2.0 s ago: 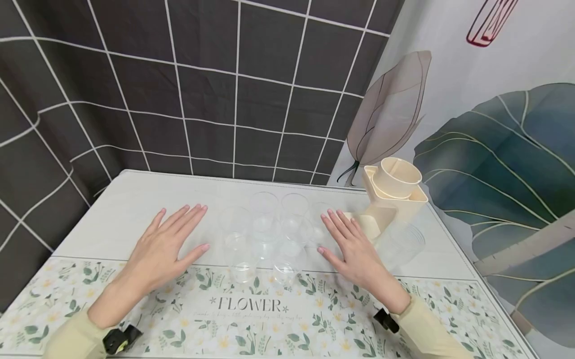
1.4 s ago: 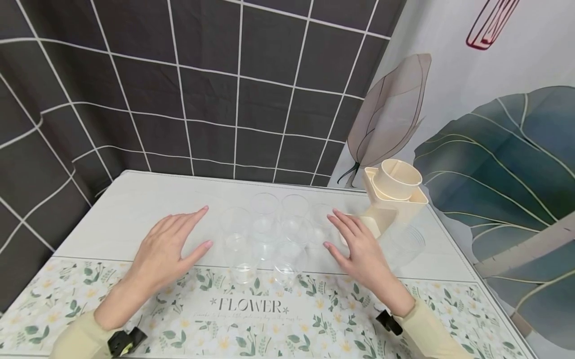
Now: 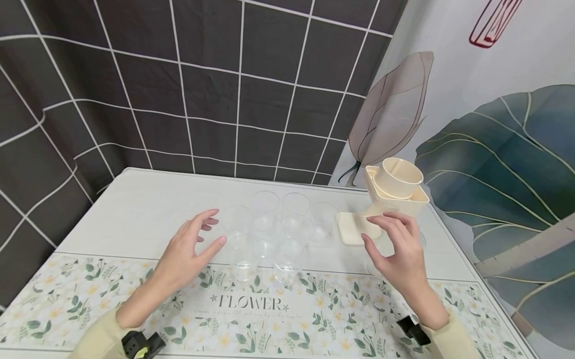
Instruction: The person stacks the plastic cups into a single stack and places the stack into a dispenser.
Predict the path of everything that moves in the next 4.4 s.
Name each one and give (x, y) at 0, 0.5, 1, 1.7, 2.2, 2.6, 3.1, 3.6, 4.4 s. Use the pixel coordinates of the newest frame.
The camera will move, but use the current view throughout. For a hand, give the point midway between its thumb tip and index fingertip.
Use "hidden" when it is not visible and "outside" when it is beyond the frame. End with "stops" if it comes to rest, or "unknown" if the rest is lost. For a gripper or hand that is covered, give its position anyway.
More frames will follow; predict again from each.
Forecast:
left hand: (223, 224) (225, 228) (224, 230) (231, 238) (237, 246) (242, 251) (246, 257) stops
right hand: (373, 228) (403, 226) (429, 221) (435, 229) (420, 241) (411, 248) (405, 250) (408, 246) (406, 245)

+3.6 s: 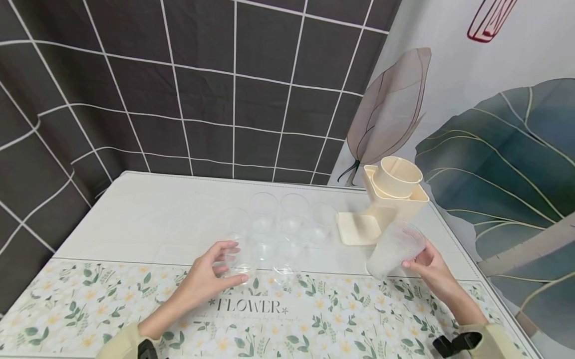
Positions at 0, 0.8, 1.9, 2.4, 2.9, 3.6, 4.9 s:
clear plastic cup: (239, 263) (238, 263) (235, 259) (237, 256) (239, 255) (242, 253) (264, 239)

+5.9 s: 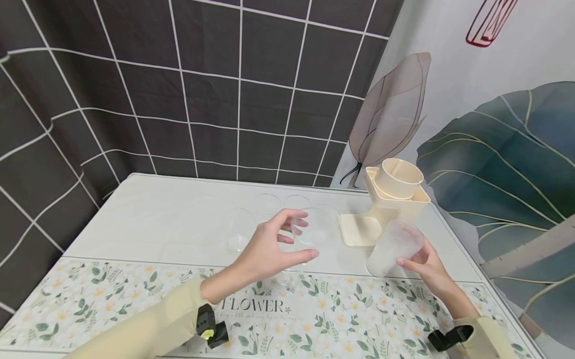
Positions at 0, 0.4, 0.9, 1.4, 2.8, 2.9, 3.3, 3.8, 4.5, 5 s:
clear plastic cup: (305, 232) (322, 229) (340, 225) (359, 222) (402, 208) (406, 205) (415, 202) (419, 203) (417, 215) (411, 222)
left hand: (316, 233) (331, 231) (350, 226) (369, 224) (407, 205) (410, 203) (416, 198) (422, 200) (422, 211) (415, 215)

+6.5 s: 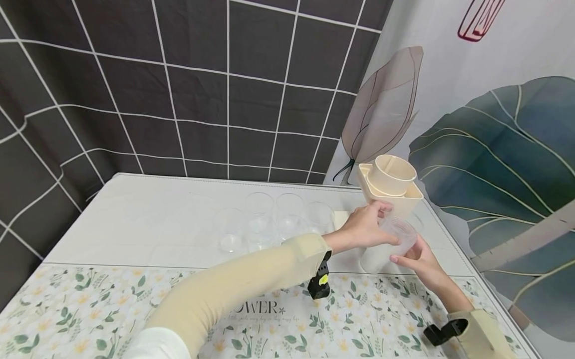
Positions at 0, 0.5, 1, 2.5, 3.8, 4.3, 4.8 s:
left hand: (401, 223) (401, 225) (401, 225) (380, 230) (262, 210) (227, 210) (214, 214)

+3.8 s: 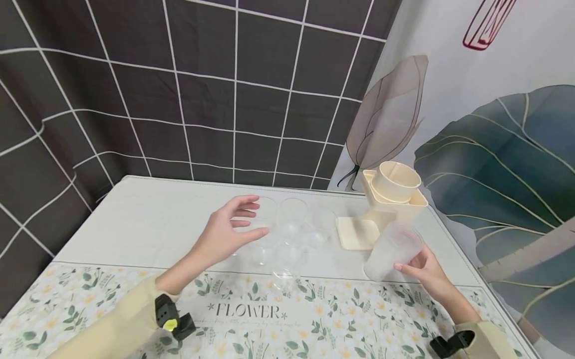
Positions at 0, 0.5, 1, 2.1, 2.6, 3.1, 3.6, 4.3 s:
left hand: (265, 214) (231, 213) (219, 216) (236, 228) (237, 231) (235, 230) (231, 230) (228, 230)

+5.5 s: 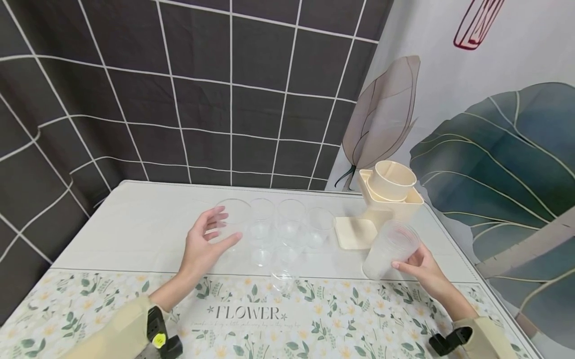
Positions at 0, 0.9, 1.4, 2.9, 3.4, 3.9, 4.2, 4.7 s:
clear plastic cup: (232, 223) (239, 220) (247, 219) (300, 223) (316, 223) (333, 225) (342, 225) (353, 224)
left hand: (233, 221) (240, 218) (248, 215) (304, 221) (322, 222) (338, 225) (346, 224) (358, 224)

